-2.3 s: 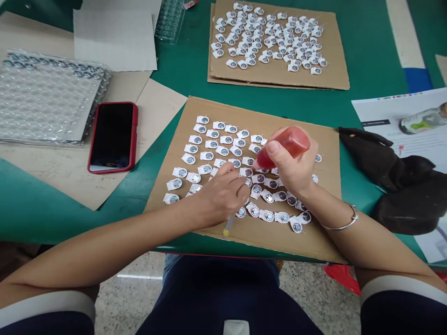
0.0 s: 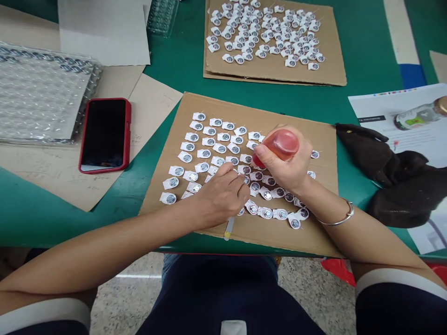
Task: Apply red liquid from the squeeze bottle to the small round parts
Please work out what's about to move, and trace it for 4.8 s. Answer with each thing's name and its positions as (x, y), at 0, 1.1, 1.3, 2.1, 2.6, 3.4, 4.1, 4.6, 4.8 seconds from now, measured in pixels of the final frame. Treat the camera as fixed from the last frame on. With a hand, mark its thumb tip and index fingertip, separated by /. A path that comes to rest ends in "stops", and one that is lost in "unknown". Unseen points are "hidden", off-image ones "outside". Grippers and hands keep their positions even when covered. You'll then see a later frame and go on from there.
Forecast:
red squeeze bottle: (277, 148) (299, 163) (295, 163) (289, 165) (288, 168) (286, 168) (283, 169) stops
thin metal tool with yellow end: (233, 214) (225, 195) (225, 195) (226, 195) (222, 191) (221, 181) (219, 178) stops
left hand: (245, 187)/(238, 195) (239, 184)/(241, 187) (239, 184)/(239, 188) (240, 183)/(239, 189) (237, 182)/(241, 186) (238, 178)/(240, 179) stops
right hand: (253, 151)/(265, 147) (279, 165)/(285, 156) (275, 163)/(282, 157) (269, 165)/(277, 158) (268, 169)/(276, 160) (268, 169)/(275, 162) (264, 170)/(272, 162) stops

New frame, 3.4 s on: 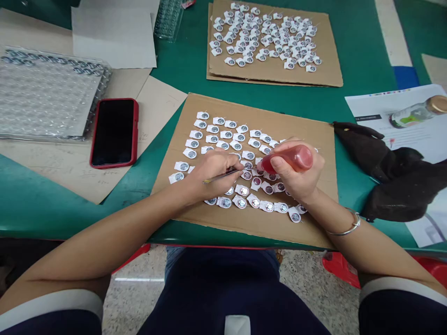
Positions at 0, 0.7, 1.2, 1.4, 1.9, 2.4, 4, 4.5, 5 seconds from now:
red squeeze bottle: (286, 160) (283, 161) (282, 161) (282, 162) (350, 121) (311, 99) hidden (275, 128) (275, 129)
thin metal tool with yellow end: (224, 175) (222, 172) (222, 170) (222, 170) (200, 147) (233, 161) (238, 191) stops
left hand: (240, 172)/(242, 173) (240, 170)/(242, 172) (240, 170)/(242, 171) (240, 169)/(242, 171) (243, 150)/(239, 144) (248, 158)/(251, 158) (247, 168)/(243, 176) stops
right hand: (269, 161)/(275, 155) (266, 162)/(273, 155) (264, 163)/(271, 154) (265, 162)/(272, 153) (370, 105)/(330, 112) (316, 78)/(292, 94) unknown

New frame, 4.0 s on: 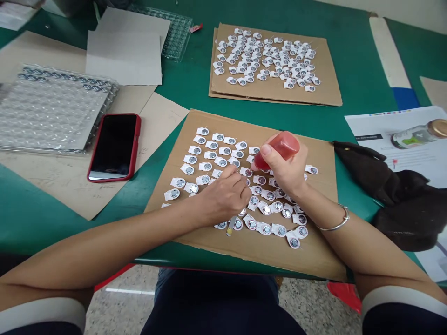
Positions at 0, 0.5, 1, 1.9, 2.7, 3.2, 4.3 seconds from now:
red squeeze bottle: hidden (274, 151) (273, 151) (277, 149) (277, 153) (303, 150) (288, 169)
thin metal tool with yellow end: (235, 212) (235, 213) (235, 213) (236, 213) (235, 212) (226, 187) (226, 191)
left hand: (245, 188)/(240, 196) (245, 188)/(240, 195) (245, 187)/(240, 196) (246, 189)/(239, 197) (248, 189)/(241, 196) (238, 181)/(241, 185) (239, 184)/(242, 186)

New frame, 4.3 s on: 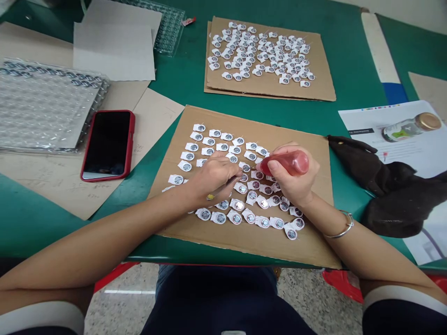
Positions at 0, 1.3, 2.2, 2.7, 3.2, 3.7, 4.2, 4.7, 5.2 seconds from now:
red squeeze bottle: (285, 163) (283, 166) (278, 166) (330, 138) (286, 126) (273, 144) (259, 151) (255, 153) (256, 153)
thin metal tool with yellow end: (224, 186) (223, 176) (219, 166) (212, 159) (209, 187) (213, 190) (223, 213) stops
left hand: (237, 179)/(240, 181) (240, 174)/(241, 175) (238, 170)/(239, 170) (240, 165)/(239, 164) (228, 182)/(231, 179) (223, 184)/(228, 186) (229, 189)/(226, 196) stops
right hand: (267, 163)/(275, 156) (266, 166)/(272, 159) (262, 166)/(268, 158) (340, 128)/(311, 133) (283, 110)/(274, 122) (261, 137)/(261, 138) (239, 153)/(247, 149) stops

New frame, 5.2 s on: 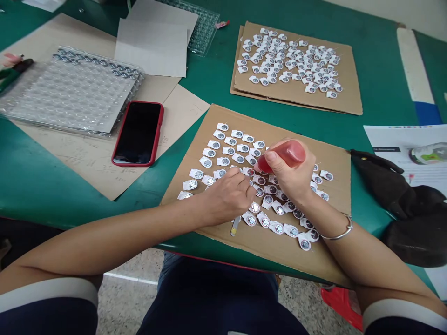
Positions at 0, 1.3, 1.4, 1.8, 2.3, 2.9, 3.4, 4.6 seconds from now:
thin metal tool with yellow end: (240, 212) (240, 207) (240, 207) (238, 202) (237, 202) (231, 190) (230, 190) (226, 179)
left hand: (250, 188)/(245, 194) (250, 188)/(244, 194) (249, 188)/(244, 194) (249, 185)/(241, 194) (247, 184)/(241, 193) (242, 181)/(246, 185) (240, 181)/(244, 186) (244, 178)/(244, 180)

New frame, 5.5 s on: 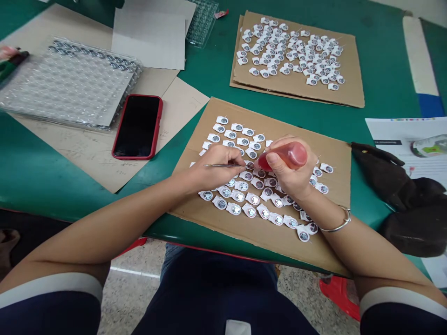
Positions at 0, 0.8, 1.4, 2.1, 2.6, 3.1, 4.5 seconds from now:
red squeeze bottle: (283, 156) (338, 133) (312, 145) (280, 159) (278, 159) (278, 158) (284, 160)
thin metal tool with yellow end: (226, 166) (221, 182) (227, 192) (237, 219) (237, 219) (237, 218) (230, 204)
left hand: (243, 169)/(245, 170) (241, 179)/(241, 182) (241, 185)/(240, 189) (248, 195)/(244, 200) (249, 194)/(244, 200) (249, 192)/(244, 199) (241, 188)/(238, 195)
right hand: (265, 157)/(273, 151) (343, 120)/(322, 129) (307, 135)/(298, 138) (258, 161)/(265, 153) (257, 160)/(266, 153) (257, 160)/(266, 152) (261, 163)/(272, 155)

